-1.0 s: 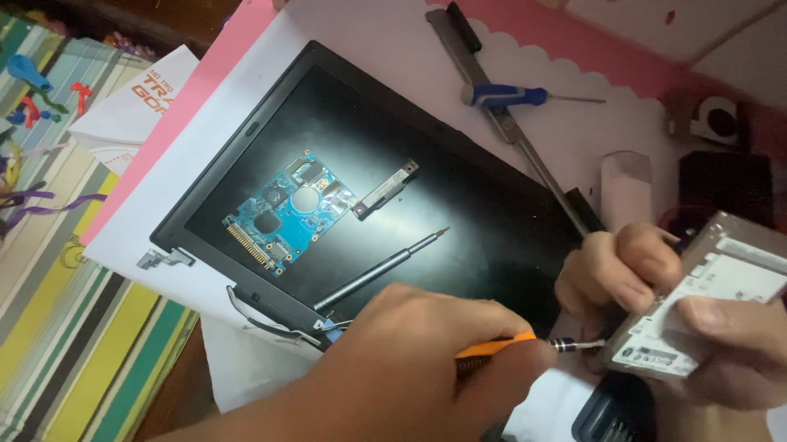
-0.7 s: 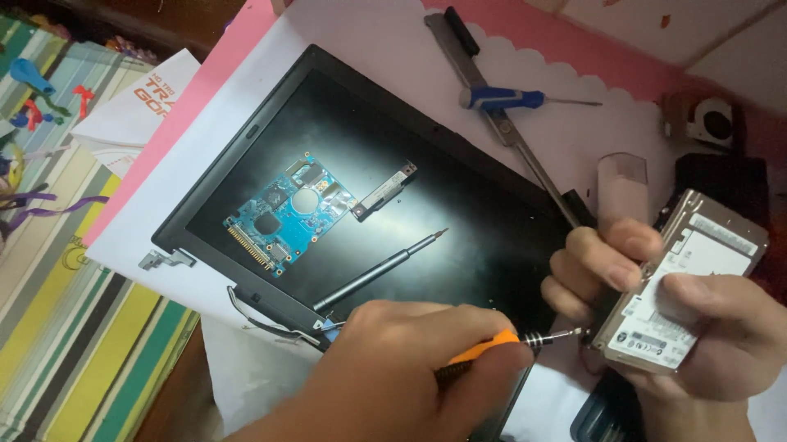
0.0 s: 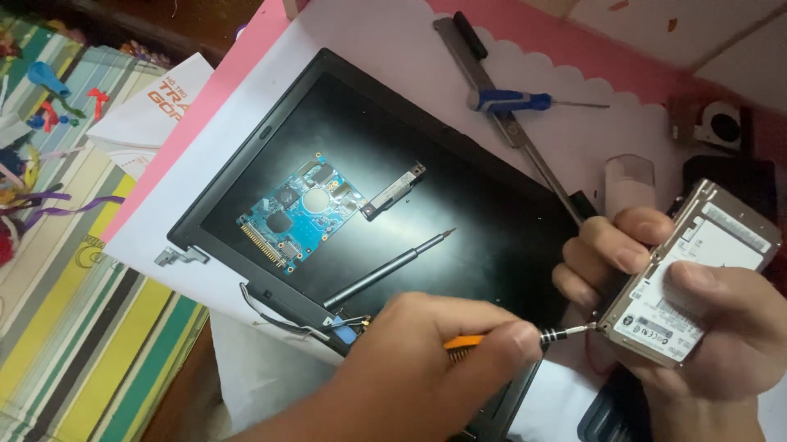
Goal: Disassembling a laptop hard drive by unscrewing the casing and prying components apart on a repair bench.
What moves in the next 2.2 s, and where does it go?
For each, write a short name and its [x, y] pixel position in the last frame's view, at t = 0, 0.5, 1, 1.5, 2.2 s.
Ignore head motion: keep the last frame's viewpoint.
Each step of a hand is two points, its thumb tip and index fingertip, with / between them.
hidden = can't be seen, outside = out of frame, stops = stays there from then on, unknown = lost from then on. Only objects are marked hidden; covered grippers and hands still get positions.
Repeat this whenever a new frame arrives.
silver laptop hard drive with white label: [689, 274] [694, 266] [694, 260] [646, 309] [656, 311]
orange and black screwdriver: [502, 340] [512, 332] [509, 320] [599, 319] [624, 323]
left hand: [522, 334]/[496, 371] [538, 326]/[502, 370] [528, 333]/[508, 303] [619, 418]/[636, 227] [624, 404]/[650, 225]
right hand: [685, 275]/[656, 251] [693, 263]/[644, 233] outside/[637, 205] [729, 199]/[557, 233] [737, 198]/[585, 247]

